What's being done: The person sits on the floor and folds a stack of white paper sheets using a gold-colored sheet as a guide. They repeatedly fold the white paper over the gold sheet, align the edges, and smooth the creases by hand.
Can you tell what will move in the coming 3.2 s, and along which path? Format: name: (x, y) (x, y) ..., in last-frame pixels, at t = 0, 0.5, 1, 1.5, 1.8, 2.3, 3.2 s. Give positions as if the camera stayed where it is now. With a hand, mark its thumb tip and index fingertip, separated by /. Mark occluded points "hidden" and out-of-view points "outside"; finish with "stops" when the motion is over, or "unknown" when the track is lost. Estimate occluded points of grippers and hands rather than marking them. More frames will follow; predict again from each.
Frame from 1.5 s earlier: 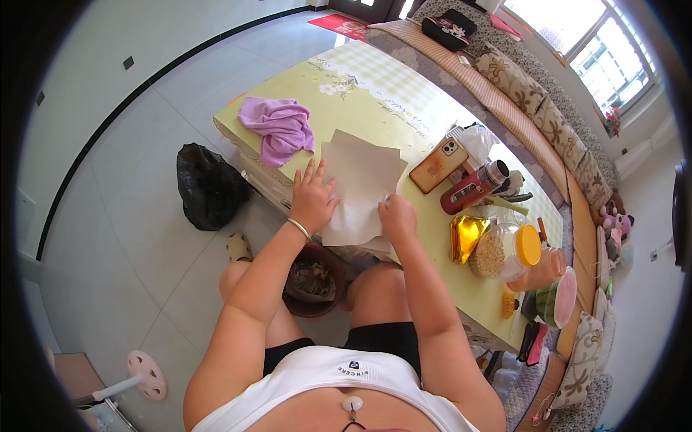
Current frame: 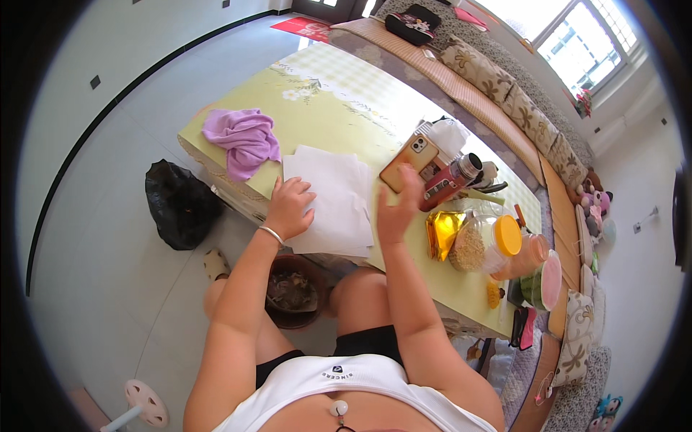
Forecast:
red thermos bottle: (450, 183) (447, 183) (350, 148) stops
smartphone in orange case: (409, 162) (409, 162) (409, 162) (409, 162) (411, 157) (415, 189) (316, 239)
left hand: (312, 210)/(314, 196) (316, 207)/(318, 194) (316, 210)/(320, 195) (316, 210)/(318, 198) (314, 211)/(317, 200) (330, 234)/(335, 229) (270, 220)/(329, 231)
right hand: (380, 186)/(404, 165) (431, 182)/(452, 179) (333, 163)/(356, 152) (402, 157)/(441, 164) (397, 151)/(438, 166) (419, 186)/(419, 175) (342, 245)/(300, 198)

